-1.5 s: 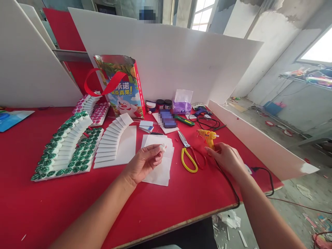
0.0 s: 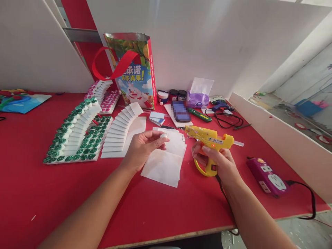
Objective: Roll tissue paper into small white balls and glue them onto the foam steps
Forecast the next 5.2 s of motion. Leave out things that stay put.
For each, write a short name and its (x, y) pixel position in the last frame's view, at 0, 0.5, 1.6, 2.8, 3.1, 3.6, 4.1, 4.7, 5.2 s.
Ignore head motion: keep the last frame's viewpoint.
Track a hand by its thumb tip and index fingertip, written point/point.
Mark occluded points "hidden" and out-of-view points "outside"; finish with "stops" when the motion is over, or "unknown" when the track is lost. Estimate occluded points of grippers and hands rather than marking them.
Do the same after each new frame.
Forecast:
yellow hot glue gun: (210, 142) (200, 149) (199, 150) (201, 148) (201, 147) (201, 147) (199, 149) stops
right hand: (201, 146)/(197, 152) (191, 154)/(189, 160) (190, 156)/(190, 163) (193, 155)/(199, 167) (193, 153)/(198, 163) (192, 155)/(196, 164) (191, 157)/(194, 165) (192, 155)/(199, 166) (191, 156)/(197, 167)

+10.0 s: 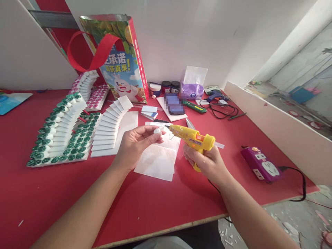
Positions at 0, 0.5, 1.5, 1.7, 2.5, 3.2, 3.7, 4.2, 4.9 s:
yellow hot glue gun: (194, 139) (192, 140) (192, 141) (191, 141) (229, 133) (226, 133) stops
small white tissue ball: (158, 131) (159, 132) (157, 131) (158, 131) (157, 132) (161, 135) (163, 138) stops
left hand: (162, 134)/(161, 129) (162, 135)/(162, 129) (160, 133)/(159, 127) (161, 133)/(160, 127) (162, 134)/(161, 128) (164, 138)/(165, 131) (168, 141)/(166, 136) (169, 141)/(167, 138) (171, 142)/(168, 137)
right hand: (185, 146)/(193, 158) (184, 149)/(190, 159) (184, 149)/(191, 160) (183, 149)/(190, 160) (218, 134)/(229, 147) (212, 146)/(206, 144) (173, 134)/(172, 136) (171, 136)/(171, 138) (171, 137)/(171, 139)

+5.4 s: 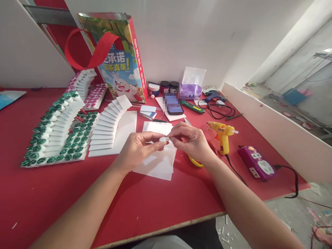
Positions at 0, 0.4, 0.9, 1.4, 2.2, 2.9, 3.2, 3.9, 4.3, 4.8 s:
left hand: (171, 144)/(167, 138) (170, 143)/(167, 139) (168, 140)/(166, 136) (168, 139)/(166, 134) (167, 138)/(165, 135) (167, 138)/(164, 135) (167, 139)/(164, 136) (162, 137)/(159, 136) stops

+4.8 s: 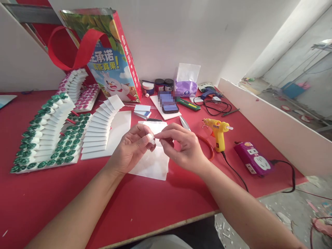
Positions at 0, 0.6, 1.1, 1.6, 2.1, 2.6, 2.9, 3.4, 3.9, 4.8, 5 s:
left hand: (152, 135)/(150, 136) (152, 134)/(149, 134) (151, 135)/(149, 134) (151, 138)/(151, 138) (153, 139)/(153, 137) (153, 140)/(152, 139) (152, 140)/(151, 138) (149, 133)/(146, 133) (149, 134)/(146, 134) (158, 144)/(159, 138) (159, 143)/(158, 136)
right hand: (164, 141)/(154, 141) (166, 140)/(155, 140) (165, 144)/(154, 144) (166, 139)/(157, 142) (167, 143)/(156, 144) (166, 143)/(156, 145) (166, 143)/(155, 146) (168, 135)/(165, 133) (170, 123)/(174, 138) (157, 136)/(162, 135) (157, 137)/(160, 133)

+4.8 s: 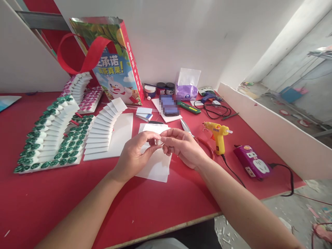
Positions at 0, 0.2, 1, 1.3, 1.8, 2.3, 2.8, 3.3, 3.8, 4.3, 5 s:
left hand: (160, 146)/(161, 140) (161, 146)/(160, 138) (159, 139)/(159, 137) (159, 139)/(159, 139) (156, 140)/(159, 139) (158, 140)/(157, 140) (158, 141)/(156, 140) (160, 139)/(159, 136) stops

